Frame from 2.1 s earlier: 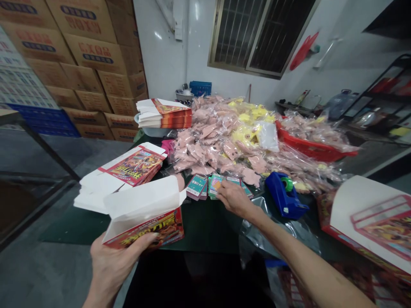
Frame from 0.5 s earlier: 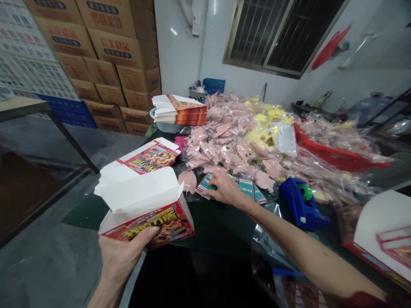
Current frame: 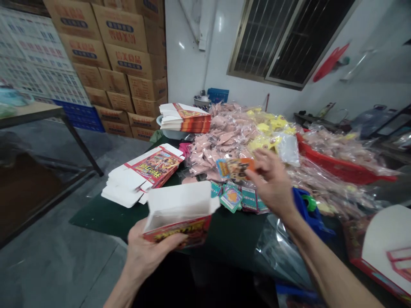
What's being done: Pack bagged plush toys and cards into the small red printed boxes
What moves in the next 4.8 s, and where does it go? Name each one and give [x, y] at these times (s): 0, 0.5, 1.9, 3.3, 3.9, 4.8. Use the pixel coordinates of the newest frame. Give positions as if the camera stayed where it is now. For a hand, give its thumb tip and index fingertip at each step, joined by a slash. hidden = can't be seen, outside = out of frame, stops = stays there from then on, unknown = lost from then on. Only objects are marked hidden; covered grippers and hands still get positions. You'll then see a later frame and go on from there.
small red printed box: [180, 222] [215, 229] [219, 228] [219, 222] [223, 219] [225, 216]
bunch of colorful printed cards: [235, 169] [226, 218] hidden hidden hidden hidden
left hand: [181, 232]/[175, 224] [218, 247]/[213, 228] [208, 209]/[207, 202] [209, 224]/[215, 214] [220, 223]/[222, 210] [221, 221]/[223, 209]
right hand: [248, 172]/[250, 158] [239, 220]/[228, 211] [248, 222]/[248, 213] [233, 233]/[236, 213] [235, 223]/[245, 213] [322, 216]/[326, 224]

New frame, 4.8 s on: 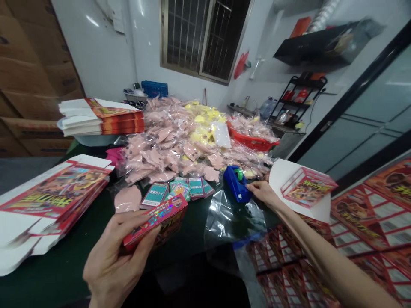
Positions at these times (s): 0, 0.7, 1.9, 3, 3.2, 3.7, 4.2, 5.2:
small red printed box: [157, 222] [158, 225] [151, 227] [180, 235] [245, 235] [310, 164] [306, 159] [285, 178]
left hand: [155, 230]/[151, 217] [155, 227]/[151, 219] [154, 231]/[139, 218] [163, 236]/[177, 214] [214, 243]/[221, 210] [279, 226]/[293, 211] [279, 214]/[278, 205] [287, 222]/[298, 208]
right hand: [247, 183]/[250, 188] [252, 189]/[250, 188] [158, 227]/[162, 245] [195, 235]/[192, 203] [259, 237]/[246, 219] [332, 163]/[332, 157] [317, 158]/[311, 150] [287, 170]/[291, 167]

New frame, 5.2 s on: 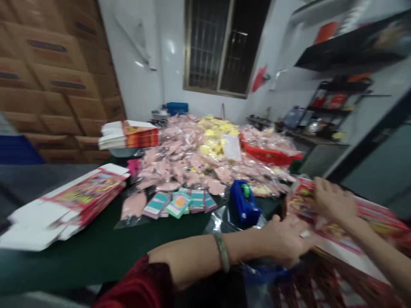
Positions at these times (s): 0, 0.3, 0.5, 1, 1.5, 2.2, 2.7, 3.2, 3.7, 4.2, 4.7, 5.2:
small red printed box: [302, 198] [287, 202] stops
small red printed box: [83, 191] [83, 191] [83, 191] [71, 196] [121, 237] [137, 223] [130, 224] [138, 221] [137, 225] [139, 224] [141, 221] [143, 220]
left hand: [296, 256]/[313, 240] [141, 202]/[148, 190] [89, 207]/[82, 189] [78, 215]/[48, 193] [123, 231]/[125, 213] [131, 223]/[125, 205] [105, 210]/[113, 200] [121, 205]/[129, 203] [123, 213]/[135, 208] [121, 226]/[134, 212] [133, 219]/[133, 213] [137, 216]/[122, 199]
right hand: [304, 189]/[310, 185] [232, 182]/[230, 175] [138, 182]/[131, 179] [79, 168]/[87, 169] [102, 206]/[102, 215] [153, 202]/[160, 189] [159, 202]/[156, 191] [161, 202]/[154, 199] [161, 208]/[156, 204] [164, 210]/[154, 208] [186, 209]/[186, 192] [248, 204]/[253, 211]

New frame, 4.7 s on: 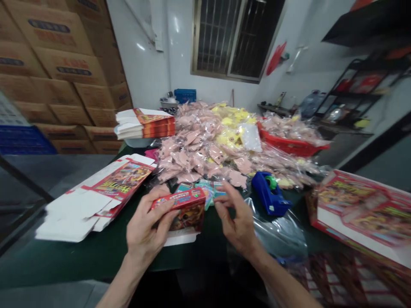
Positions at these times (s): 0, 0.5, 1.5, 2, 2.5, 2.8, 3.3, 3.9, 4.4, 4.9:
small red printed box: [182, 212] [180, 210] [177, 213] [179, 217] [173, 220] [176, 216] [158, 211] [149, 235] [140, 245] [160, 276]
bagged pink plush toy: hidden hidden hidden hidden hidden hidden hidden hidden [198, 157] [209, 190]
left hand: [172, 209]/[175, 204] [173, 206]/[156, 189] [173, 204]/[160, 189] [174, 216]/[162, 202] [172, 221]/[180, 208] [171, 222]/[183, 208] [132, 213]/[131, 201] [150, 236]/[153, 226] [136, 237]/[146, 227] [156, 264]/[170, 244]
right hand: [224, 201]/[225, 184] [280, 197]/[285, 204] [287, 207]/[286, 212] [183, 221]/[183, 237] [177, 219]/[183, 239] [179, 214]/[182, 233] [183, 217]/[186, 213] [191, 160]/[189, 161] [198, 151]/[195, 151] [226, 203]/[209, 208]

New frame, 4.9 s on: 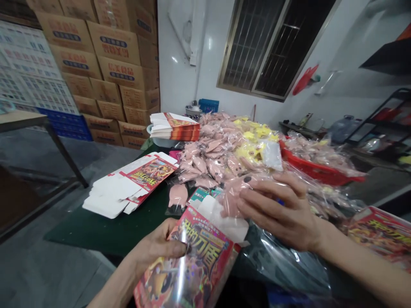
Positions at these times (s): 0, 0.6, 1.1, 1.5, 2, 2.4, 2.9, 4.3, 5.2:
small red printed box: [189, 261] [202, 265] [208, 260] [214, 231] [211, 219] [177, 218] [168, 222] [162, 221] [170, 221]
bagged pink plush toy: [239, 195] [256, 203] [251, 202] [232, 207] hidden hidden hidden hidden hidden
bunch of colorful printed cards: hidden hidden hidden hidden hidden [248, 207] [245, 206] [220, 199] [233, 194]
left hand: [189, 249]/[196, 236] [204, 261]/[215, 236] [211, 262]/[222, 231] [215, 245]/[213, 223] [210, 232]/[208, 211] [175, 221]/[167, 206] [167, 225]/[161, 216] [159, 222]/[154, 215] [166, 221]/[161, 211]
right hand: [255, 209]/[237, 211] [287, 235]/[261, 225] [247, 213]/[255, 204] [247, 212]/[236, 207] [196, 242]/[194, 229] [244, 211]/[240, 207] [240, 210]/[237, 212] [213, 214]/[218, 206] [236, 197]/[228, 188]

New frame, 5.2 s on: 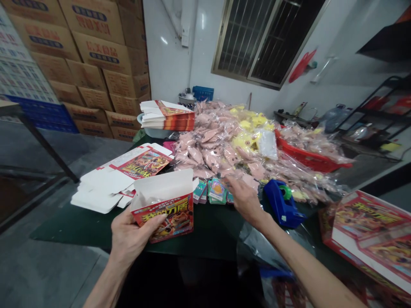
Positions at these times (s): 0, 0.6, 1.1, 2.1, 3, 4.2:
small red printed box: [166, 214] [196, 220] [187, 213] [196, 215] [194, 220] [202, 217]
bunch of colorful printed cards: [230, 184] [205, 206] hidden hidden hidden hidden
left hand: [162, 214]/[157, 205] [194, 234]/[191, 210] [190, 226]/[180, 197] [183, 192]/[176, 180] [186, 203]/[188, 201] [195, 219]/[194, 210]
right hand: [232, 187]/[224, 179] [236, 204]/[222, 202] [185, 233]/[188, 207] [224, 200]/[222, 186] [219, 213]/[210, 206] [226, 223]/[229, 201]

